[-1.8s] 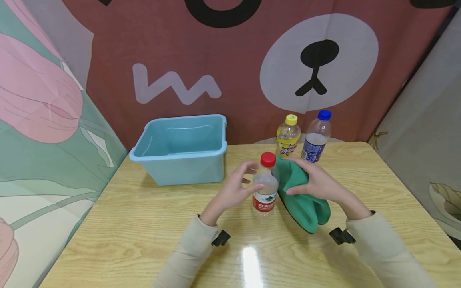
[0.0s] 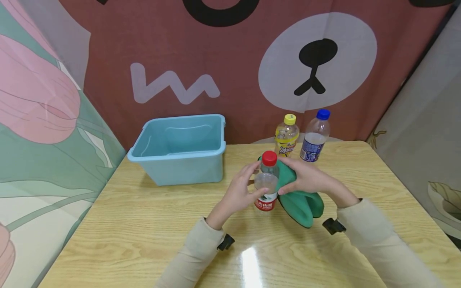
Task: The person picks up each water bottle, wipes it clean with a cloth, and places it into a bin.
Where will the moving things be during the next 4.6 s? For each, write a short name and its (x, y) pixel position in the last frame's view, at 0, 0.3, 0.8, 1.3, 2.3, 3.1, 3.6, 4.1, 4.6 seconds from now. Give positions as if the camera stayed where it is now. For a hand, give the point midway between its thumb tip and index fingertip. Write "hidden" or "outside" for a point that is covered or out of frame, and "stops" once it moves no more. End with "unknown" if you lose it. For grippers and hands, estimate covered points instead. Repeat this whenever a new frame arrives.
clear water bottle with red cap: (267, 184) (267, 184) (267, 184) (267, 184) (264, 184) (229, 188) (206, 188) (188, 184) (174, 180)
green cloth with black trim: (297, 197) (298, 202) (300, 206) (316, 203) (321, 220) (296, 228) (275, 229) stops
left hand: (268, 175) (268, 175) (269, 176) (269, 176) (266, 177) (230, 181) (206, 181) (187, 177) (171, 173)
right hand: (276, 174) (276, 177) (277, 184) (301, 180) (309, 192) (286, 206) (275, 196) (255, 167) (240, 152)

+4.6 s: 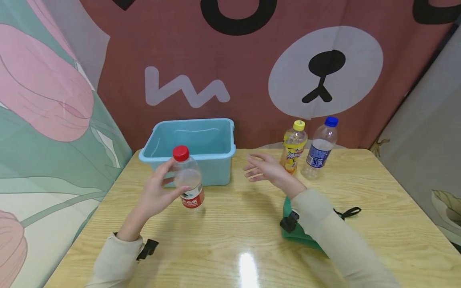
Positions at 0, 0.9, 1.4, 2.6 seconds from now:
clear water bottle with red cap: (188, 181) (153, 152) (140, 116) (156, 111)
left hand: (185, 174) (148, 145) (135, 103) (150, 95)
right hand: (250, 156) (235, 149) stops

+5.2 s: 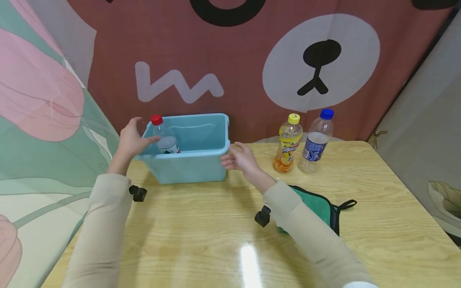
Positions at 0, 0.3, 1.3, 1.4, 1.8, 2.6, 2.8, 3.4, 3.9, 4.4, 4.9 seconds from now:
green cloth with black trim: (313, 208) (313, 208) (313, 208) (313, 208) (313, 208) (312, 215) (311, 215) (316, 217) (322, 216) (323, 212) (327, 206)
left hand: (151, 127) (156, 129) (221, 166) (224, 169) (239, 187) (239, 193) (240, 192) (255, 178) (265, 176) (270, 162) (279, 141)
right hand: (235, 144) (240, 145) (272, 171) (275, 174) (288, 196) (287, 220) (285, 219) (295, 208) (315, 195) (327, 190) (329, 193)

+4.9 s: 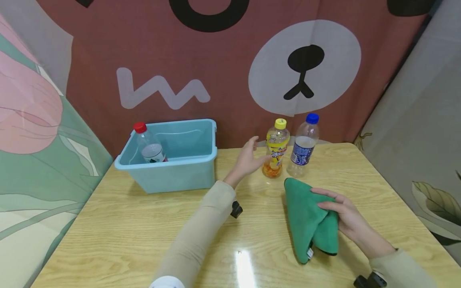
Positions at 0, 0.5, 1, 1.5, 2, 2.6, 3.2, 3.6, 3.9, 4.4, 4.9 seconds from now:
green cloth with black trim: (310, 217) (319, 213) (323, 212) (324, 212) (326, 209) (322, 204) (313, 198) (303, 197) (299, 196) (298, 200) (292, 200)
drink bottle with yellow cap and label: (276, 149) (276, 149) (275, 151) (272, 154) (269, 163) (265, 175) (267, 190) (270, 195) stops
left hand: (267, 146) (277, 141) (278, 142) (275, 144) (272, 153) (269, 167) (270, 182) (272, 186) stops
right hand: (317, 197) (329, 194) (335, 193) (339, 192) (340, 190) (338, 186) (328, 179) (313, 176) (316, 167) (300, 174) (283, 175)

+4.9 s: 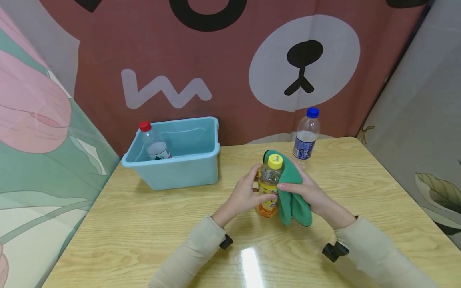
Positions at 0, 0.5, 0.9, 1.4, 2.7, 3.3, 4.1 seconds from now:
green cloth with black trim: (292, 192) (293, 195) (292, 203) (291, 207) (293, 190) (291, 194) (287, 205)
left hand: (274, 180) (273, 181) (272, 181) (272, 181) (270, 181) (269, 175) (268, 171)
right hand: (283, 169) (282, 176) (284, 183) (282, 186) (286, 171) (281, 173) (278, 182)

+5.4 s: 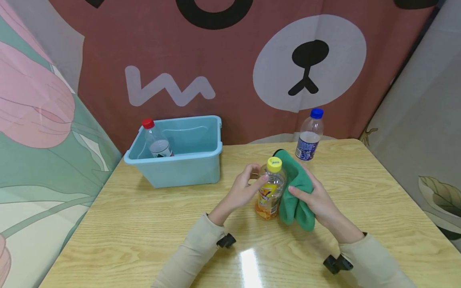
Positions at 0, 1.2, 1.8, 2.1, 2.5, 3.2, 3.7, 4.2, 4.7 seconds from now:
green cloth with black trim: (296, 190) (290, 196) (289, 207) (289, 207) (295, 207) (297, 199) (295, 192) (292, 192) (290, 198)
right hand: (293, 173) (285, 175) (282, 183) (283, 183) (288, 184) (294, 177) (293, 170) (286, 171) (284, 175)

